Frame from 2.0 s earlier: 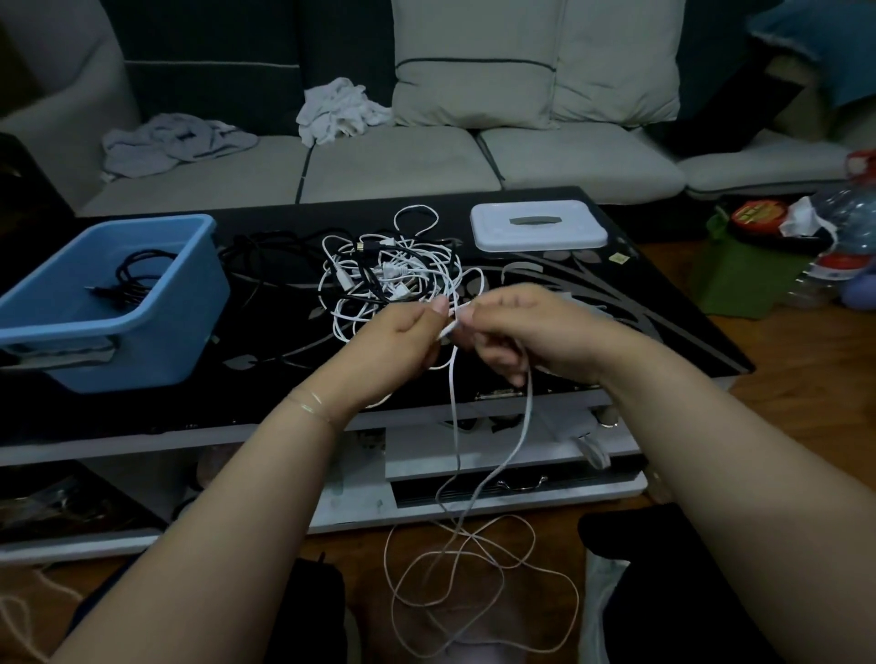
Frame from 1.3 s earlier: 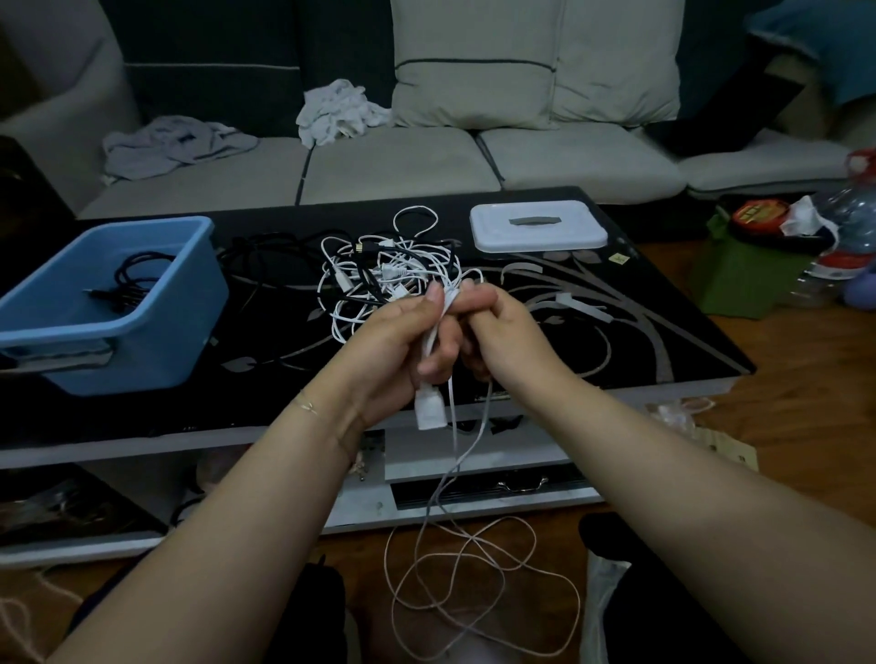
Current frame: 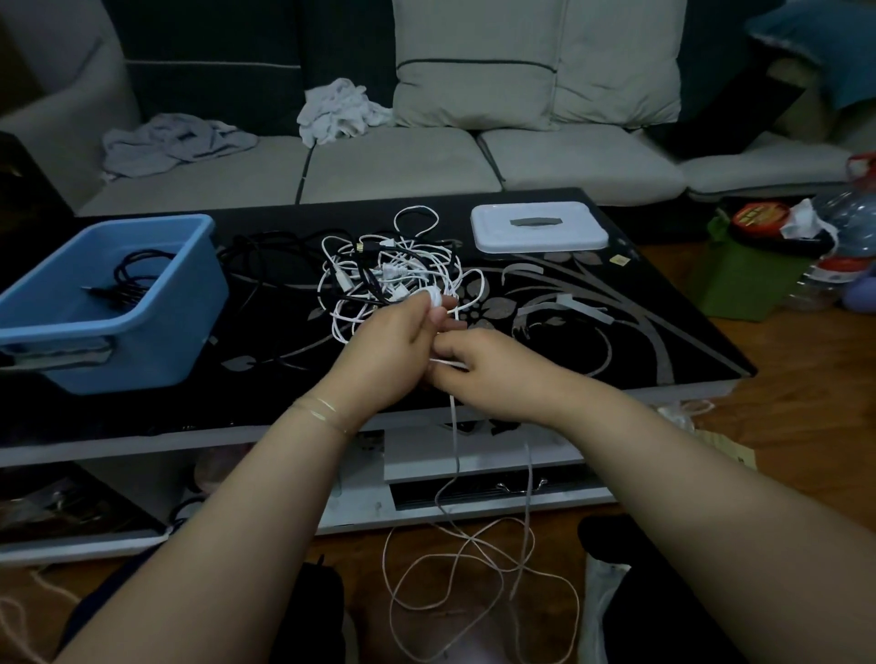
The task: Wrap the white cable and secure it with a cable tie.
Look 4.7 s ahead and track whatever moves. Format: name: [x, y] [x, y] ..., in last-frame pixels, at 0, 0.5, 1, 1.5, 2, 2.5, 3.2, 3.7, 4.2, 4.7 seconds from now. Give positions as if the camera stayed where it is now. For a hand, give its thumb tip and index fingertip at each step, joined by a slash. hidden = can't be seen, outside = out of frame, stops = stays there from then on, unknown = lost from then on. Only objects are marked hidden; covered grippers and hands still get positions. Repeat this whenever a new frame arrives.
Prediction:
white cable with plug: [430, 329] [451, 328] [430, 347] [416, 332] [408, 306] [450, 324] [421, 352] [390, 324] [406, 294] [430, 318]
left hand: [442, 303]/[452, 312] [453, 299]/[454, 354] [448, 284]/[483, 334] [417, 272]/[463, 278] [409, 280]/[427, 299] [449, 295]/[452, 349] [444, 278]/[486, 310] [375, 257]/[415, 259] [418, 286]/[428, 300] [427, 297]/[440, 336]
right hand: [417, 364]/[428, 379] [439, 326]/[471, 342] [456, 283]/[459, 312] [434, 328]/[430, 342] [408, 362]/[442, 384] [449, 317]/[471, 341] [449, 287]/[472, 298] [410, 361]/[403, 348] [409, 362]/[429, 374] [429, 317]/[444, 319]

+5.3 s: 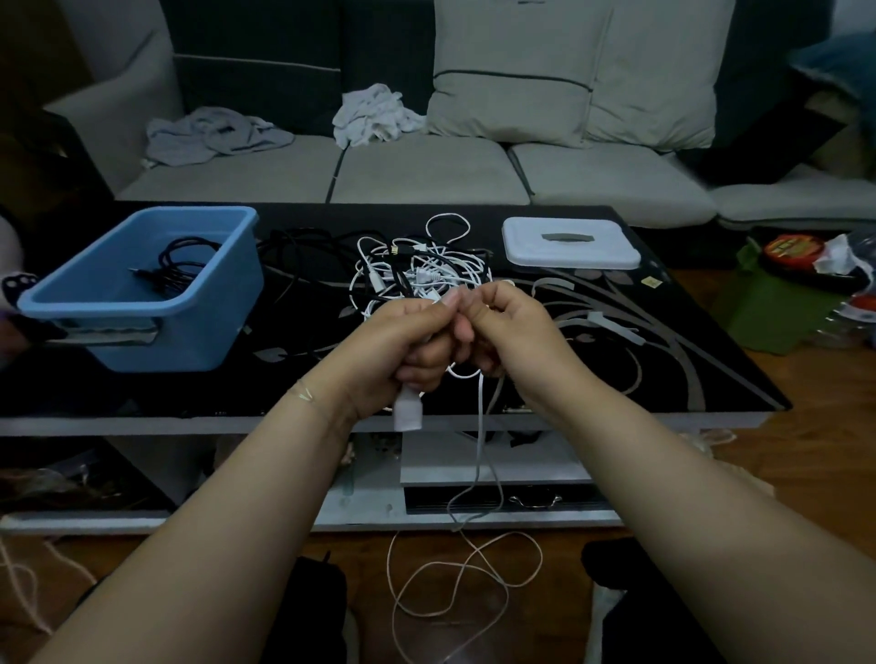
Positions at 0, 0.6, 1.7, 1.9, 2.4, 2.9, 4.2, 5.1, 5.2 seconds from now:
white cable with plug: [422, 363] [414, 326] [459, 335] [461, 336] [436, 340] [416, 330] [458, 328] [439, 351] [425, 337]
left hand: [460, 292]/[467, 340] [414, 266]/[450, 264] [494, 366]/[491, 358] [480, 352]/[493, 362] [467, 296]/[499, 326] [422, 266]/[452, 277] [484, 318]/[485, 353] [457, 289]/[494, 294] [440, 281]/[470, 276]
right hand: [454, 287]/[468, 313] [427, 353]/[413, 314] [467, 323]/[504, 348] [463, 308]/[486, 332] [473, 271]/[488, 319] [437, 332]/[427, 350] [479, 315]/[488, 317] [459, 310]/[451, 345] [443, 341]/[437, 353]

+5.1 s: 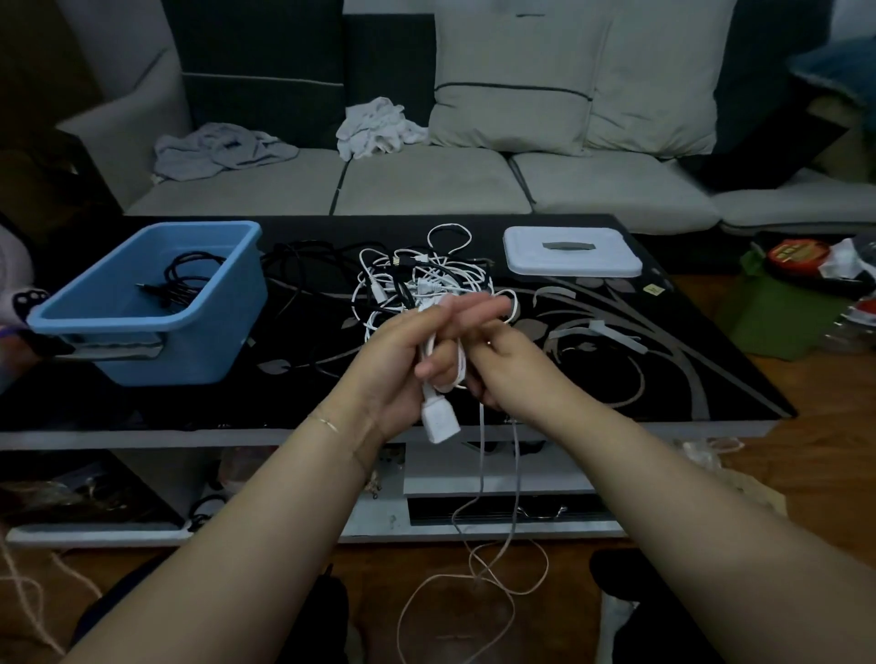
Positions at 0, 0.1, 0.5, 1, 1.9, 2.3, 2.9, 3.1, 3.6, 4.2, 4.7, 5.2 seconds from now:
white cable with plug: [438, 363] [425, 348] [408, 311] [457, 350] [443, 358] [415, 339] [437, 321] [457, 342] [480, 357] [434, 349] [403, 309] [445, 333]
left hand: [455, 302]/[492, 306] [438, 294]/[468, 288] [428, 309]/[424, 281] [474, 318]/[475, 382] [459, 293]/[512, 318] [436, 299]/[445, 285] [470, 308]/[457, 338] [486, 330]/[477, 371] [508, 365]/[521, 386] [445, 287]/[482, 291] [423, 294]/[410, 269] [483, 326]/[469, 369]
right hand: [458, 322]/[451, 357] [443, 353]/[437, 365] [427, 378]/[440, 388] [445, 369]/[478, 372] [479, 309]/[466, 330] [430, 369]/[431, 381] [446, 362]/[456, 387] [487, 310]/[496, 336] [508, 276]/[501, 302] [462, 314]/[457, 339] [430, 377]/[424, 375] [452, 386]/[455, 383]

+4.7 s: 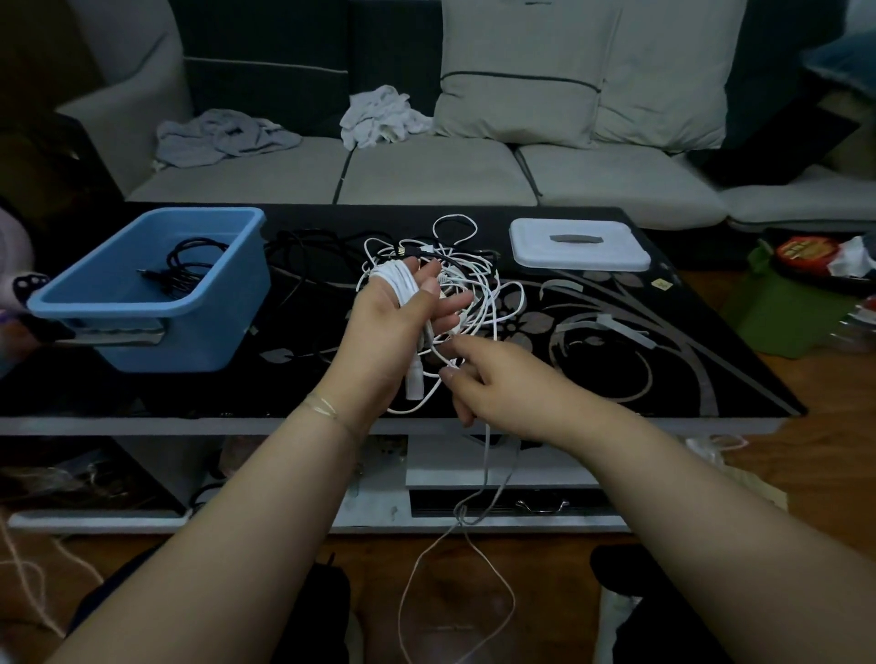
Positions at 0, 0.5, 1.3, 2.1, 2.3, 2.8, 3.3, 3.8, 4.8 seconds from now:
white cable with plug: [411, 298] [454, 323] [443, 316] [444, 332] [426, 323] [448, 317] [465, 337] [446, 324] [414, 297]
left hand: [432, 283]/[418, 258] [494, 317]/[477, 360] [467, 282]/[504, 321] [459, 298]/[480, 293] [439, 284]/[458, 290] [472, 332]/[456, 337] [503, 342]/[488, 375] [487, 320]/[494, 358] [448, 284]/[447, 276]
right hand: [438, 368]/[431, 367] [460, 377]/[464, 374] [489, 288]/[492, 304] [465, 352]/[448, 361] [439, 369]/[428, 374] [452, 389]/[467, 400] [481, 339]/[491, 337] [477, 312]/[479, 323] [426, 371]/[434, 388]

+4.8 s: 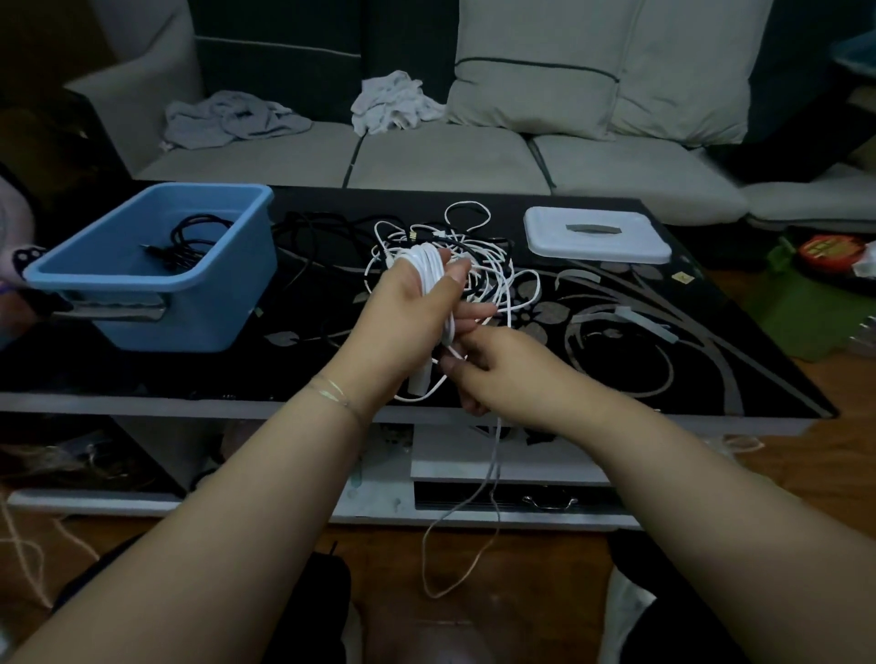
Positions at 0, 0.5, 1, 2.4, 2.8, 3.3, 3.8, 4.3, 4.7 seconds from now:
white cable with plug: [430, 277] [460, 301] [473, 338] [440, 329] [428, 305] [437, 285] [476, 322] [472, 327] [468, 329]
left hand: [466, 263]/[466, 254] [503, 309]/[453, 318] [517, 390]/[488, 376] [475, 284]/[504, 277] [463, 278]/[460, 268] [470, 284]/[465, 270] [544, 324]/[488, 361] [505, 370]/[516, 361] [503, 376]/[527, 365]
right hand: [440, 356]/[448, 375] [452, 363]/[459, 384] [469, 354]/[491, 378] [469, 315]/[454, 319] [448, 369]/[431, 357] [470, 376]/[441, 369] [471, 378]/[495, 377] [479, 337]/[514, 331] [470, 332]/[503, 326]

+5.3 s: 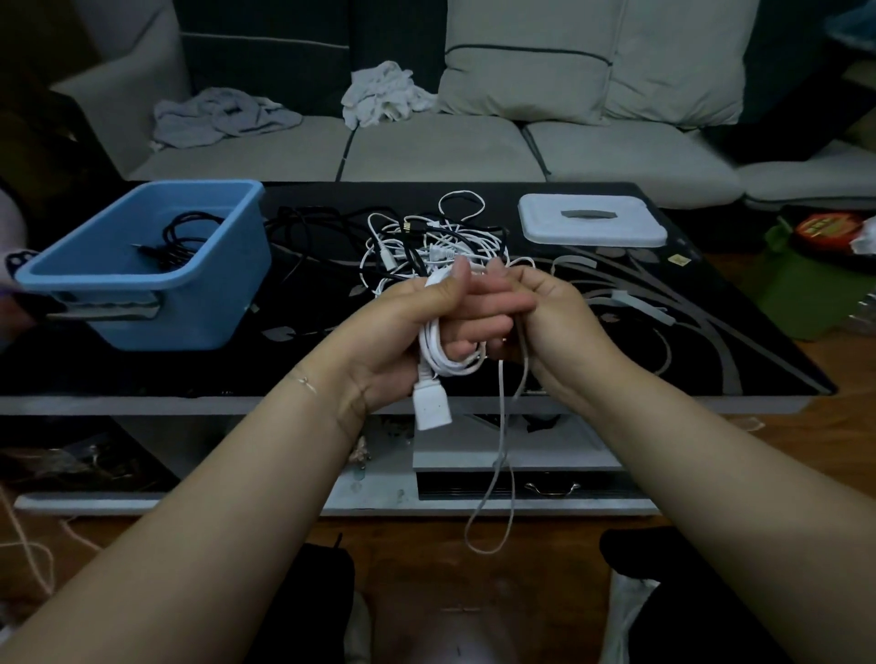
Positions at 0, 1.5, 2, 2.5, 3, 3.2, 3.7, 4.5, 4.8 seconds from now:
white cable with plug: [438, 335] [452, 285] [473, 301] [462, 304] [418, 293] [423, 290] [441, 284] [453, 343] [459, 329]
left hand: [470, 268]/[511, 293] [482, 298]/[479, 294] [523, 310]/[511, 327] [502, 274]/[531, 289] [442, 261]/[455, 243] [452, 262]/[457, 250] [493, 267]/[464, 310] [482, 249]/[489, 340] [478, 252]/[483, 323]
right hand: [484, 263]/[479, 287] [448, 352]/[483, 361] [497, 277]/[507, 292] [496, 297]/[484, 291] [447, 340]/[454, 352] [449, 352]/[453, 355] [458, 355]/[448, 358] [467, 301]/[472, 278] [488, 271]/[508, 281]

